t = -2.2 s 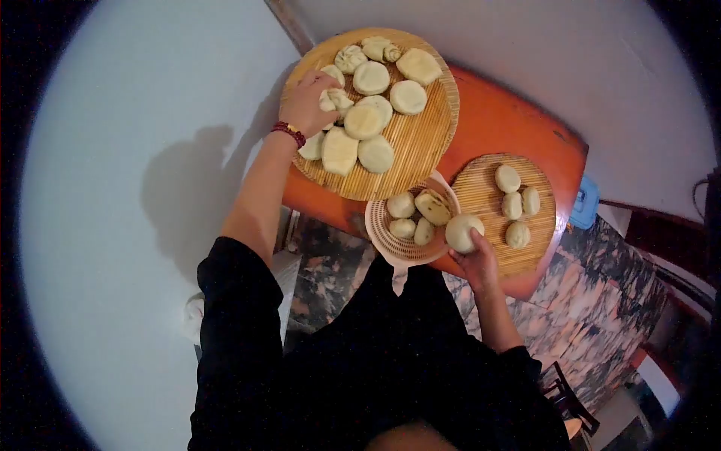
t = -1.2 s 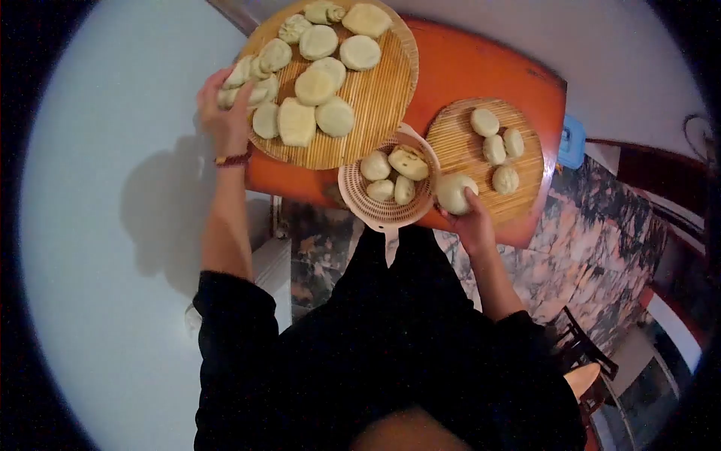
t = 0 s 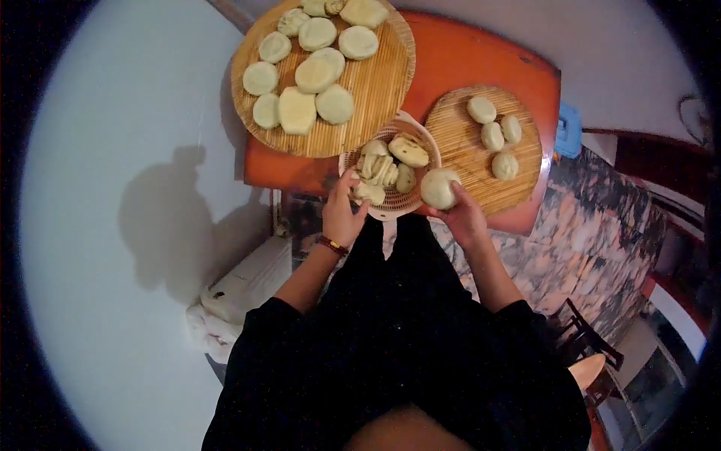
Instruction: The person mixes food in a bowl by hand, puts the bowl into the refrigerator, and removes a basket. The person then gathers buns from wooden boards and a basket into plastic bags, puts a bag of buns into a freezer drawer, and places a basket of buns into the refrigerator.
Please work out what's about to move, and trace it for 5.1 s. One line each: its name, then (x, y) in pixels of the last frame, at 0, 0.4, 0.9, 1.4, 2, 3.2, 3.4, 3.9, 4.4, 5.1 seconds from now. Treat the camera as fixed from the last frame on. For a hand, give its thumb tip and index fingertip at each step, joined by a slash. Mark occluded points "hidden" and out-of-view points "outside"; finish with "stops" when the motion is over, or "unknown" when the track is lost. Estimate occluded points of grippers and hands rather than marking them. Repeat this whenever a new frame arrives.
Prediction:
large round steamed bun: (440, 188) (426, 173) (414, 158) (426, 172) (435, 181) (360, 158) (359, 159) (381, 168) (393, 156) (387, 141)
twisted steamed roll: (379, 170) (379, 170) (379, 170) (386, 173) (389, 180) stops
small round steamed bun: (375, 150) (375, 150) (375, 150) (380, 154) (386, 159) (346, 184) (351, 187) (373, 189) (365, 178) (356, 164)
left hand: (366, 202)/(351, 169) (359, 201)/(347, 176) (345, 204)/(330, 181) (384, 160)/(371, 141) (395, 167)/(379, 146) (353, 192)/(339, 170) (360, 194)/(347, 172) (387, 181)/(380, 156) (387, 171)/(392, 147) (390, 180)/(380, 142)
right hand: (456, 182)/(441, 179) (440, 166)/(424, 165) (419, 151)/(415, 145) (426, 164)/(434, 158) (444, 177)/(444, 168) (404, 173)/(408, 163) (451, 187)/(453, 181) (460, 201)/(461, 197) (466, 200)/(468, 195) (487, 147)/(501, 128)

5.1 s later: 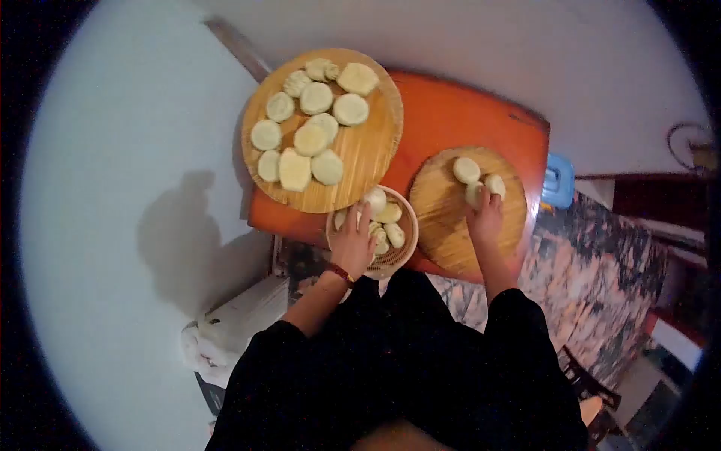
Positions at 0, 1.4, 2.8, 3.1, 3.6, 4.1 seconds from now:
small round steamed bun: (342, 219) (342, 219) (342, 219) (342, 219) (342, 219) (347, 233)
flat round steamed bun: (269, 166) (269, 166) (254, 154) (350, 240) hidden hidden
small pleated steamed bun: (474, 194) (464, 207) stops
left hand: (373, 237)/(365, 204) (313, 234)/(297, 211) (234, 152)/(247, 141) (340, 231)/(347, 227) (368, 249)/(371, 233) (321, 256)/(321, 242)
right hand: (470, 207)/(483, 188) (471, 223)/(478, 207) (424, 269)/(431, 261) (407, 257)/(413, 249) (401, 262)/(411, 257) (392, 272)/(394, 263)

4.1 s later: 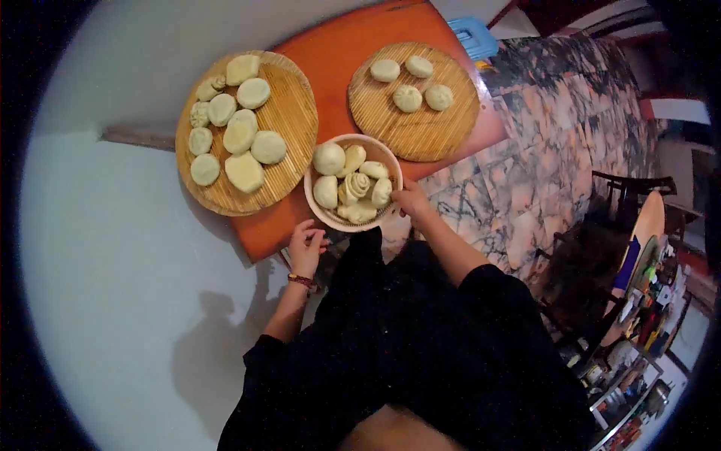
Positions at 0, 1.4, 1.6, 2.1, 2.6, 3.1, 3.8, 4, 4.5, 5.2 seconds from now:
pale pink plastic basket: (354, 184) (624, 307) (640, 310) (631, 274) (633, 267) stops
large round steamed bun: (329, 158) (632, 289) (645, 301) (632, 267) (623, 268) hidden hidden hidden hidden hidden
twisted steamed roll: (355, 186) (619, 305) (634, 308) (624, 273) (617, 274) hidden hidden hidden hidden hidden
folded steamed roll: (358, 212) (609, 307) (627, 305) (619, 269) (613, 270) hidden hidden hidden hidden hidden
small round steamed bun: (327, 192) (622, 286) (640, 291) (626, 260) (617, 263) hidden hidden hidden hidden hidden
left hand: (322, 231)/(314, 220) (622, 293)/(619, 286) (640, 293)/(640, 286) (631, 208)/(626, 200) (649, 139)/(646, 143) (647, 97)/(643, 99) (664, 107)/(663, 111) (672, 125)/(671, 130) (678, 162)/(676, 162) (685, 219)/(684, 219)
right hand: (392, 195)/(388, 187) (609, 325)/(610, 320) (624, 326)/(625, 321) (620, 287)/(620, 285) (618, 291)/(617, 292) (675, 198)/(674, 198) (675, 170)/(674, 170) (680, 177)/(680, 178) (687, 203)/(686, 203) (685, 245)/(685, 246)

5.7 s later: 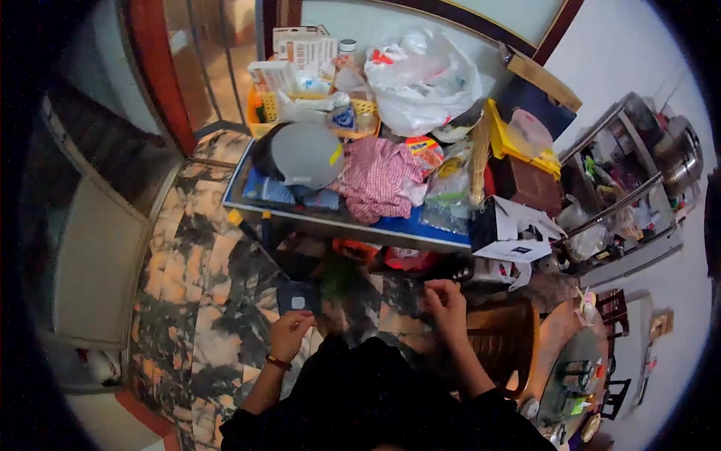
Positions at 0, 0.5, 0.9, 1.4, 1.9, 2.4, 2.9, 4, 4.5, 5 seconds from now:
translucent plastic bag with green print: (439, 81) (439, 81) (429, 78) (434, 78) (435, 82) (429, 74) (418, 72) (483, 92) (520, 109) (528, 142)
left hand: (308, 318)/(308, 320) (273, 267)/(286, 277) (310, 223)/(318, 233) (395, 82)/(393, 70) (383, 66)/(383, 56) (356, 48)/(357, 44) (351, 34)/(351, 32) (415, 91)/(412, 68) (397, 50)/(390, 30) (467, 78)/(458, 39)
right hand: (429, 292)/(428, 287) (435, 136)/(440, 135) (445, 77)/(442, 72) (462, 80)/(462, 77) (486, 76)/(487, 75) (498, 77)/(498, 76) (482, 83)/(484, 81) (529, 86)/(524, 80) (543, 86)/(532, 77) (553, 112)/(539, 104)

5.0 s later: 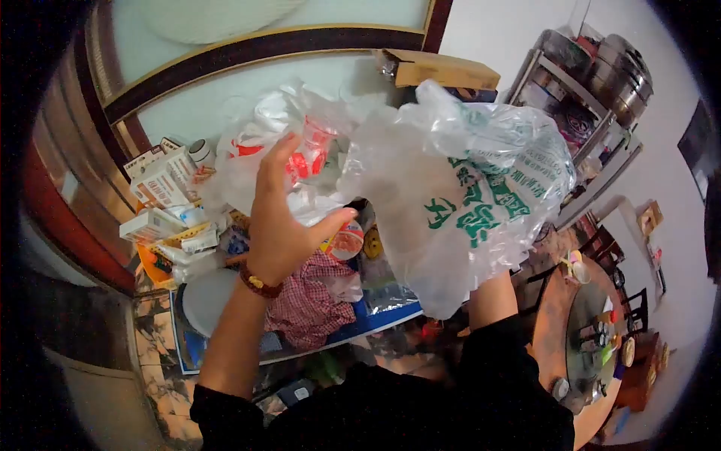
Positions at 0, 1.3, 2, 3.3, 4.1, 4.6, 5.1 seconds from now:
translucent plastic bag with green print: (462, 192) (390, 379) outside (547, 430) (547, 414) (615, 416) (634, 400)
left hand: (343, 207)/(300, 143) (286, 322)/(298, 296) (464, 445)/(455, 432) (517, 401)/(524, 394) (566, 381)/(564, 367) (616, 421)/(623, 410) (634, 358)/(634, 358)
right hand: (492, 157)/(465, 146) (518, 334)/(520, 327) (576, 413)/(568, 413) outside (519, 440)/(528, 440) (613, 427)/(614, 426) (635, 425)/(637, 420)

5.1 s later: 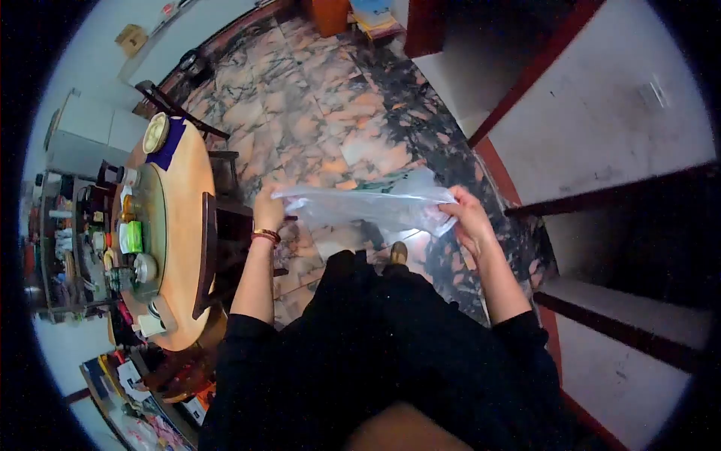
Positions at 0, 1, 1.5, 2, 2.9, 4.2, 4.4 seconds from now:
translucent plastic bag with green print: (370, 205) (369, 54) outside outside (355, 47) outside outside
left hand: (281, 197)/(286, 189) (311, 47)/(319, 38) (302, 35)/(300, 36) (304, 13)/(299, 4) (313, 46)/(311, 29) outside outside
right hand: (435, 211)/(433, 196) (427, 81)/(424, 69) (411, 24)/(407, 15) (397, 23)/(393, 18) (398, 35)/(397, 30) outside outside

